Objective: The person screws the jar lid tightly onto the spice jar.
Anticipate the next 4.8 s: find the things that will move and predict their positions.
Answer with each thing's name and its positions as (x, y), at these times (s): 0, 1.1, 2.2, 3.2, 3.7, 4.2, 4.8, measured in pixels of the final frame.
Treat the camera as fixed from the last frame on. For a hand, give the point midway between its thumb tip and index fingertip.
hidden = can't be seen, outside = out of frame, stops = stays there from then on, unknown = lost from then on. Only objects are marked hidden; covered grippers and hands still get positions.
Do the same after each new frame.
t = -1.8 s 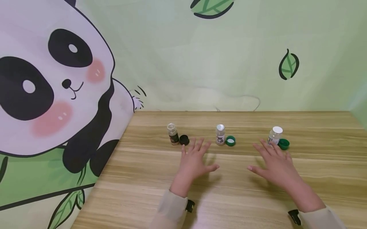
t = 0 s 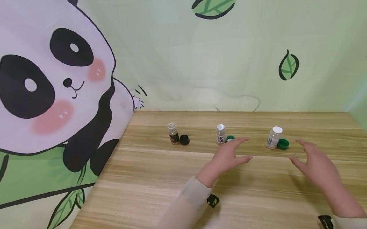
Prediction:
left hand: (242, 144) (255, 137) (263, 135) (268, 135) stops
right hand: (282, 146) (284, 139) (278, 141) (276, 141) stops

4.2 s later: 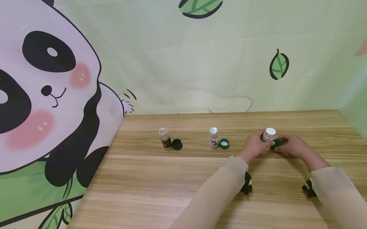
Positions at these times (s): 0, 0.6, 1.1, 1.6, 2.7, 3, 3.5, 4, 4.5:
green jar lid: (277, 144) (278, 143) (279, 141) (282, 135) (285, 134) (283, 134) (282, 133) stops
right hand: (267, 142) (267, 142) (269, 141) (274, 134) (275, 131) (274, 131) (272, 131) stops

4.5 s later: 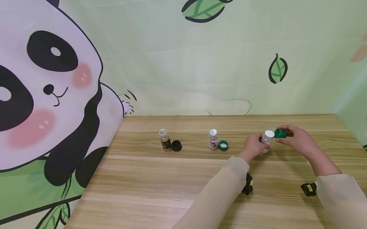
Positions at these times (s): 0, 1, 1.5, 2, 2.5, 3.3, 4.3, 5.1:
green jar lid: (280, 134) (272, 131) (271, 132) stops
right hand: (267, 132) (261, 129) (259, 130) (258, 130) (260, 129) (264, 132) (261, 133) (261, 134)

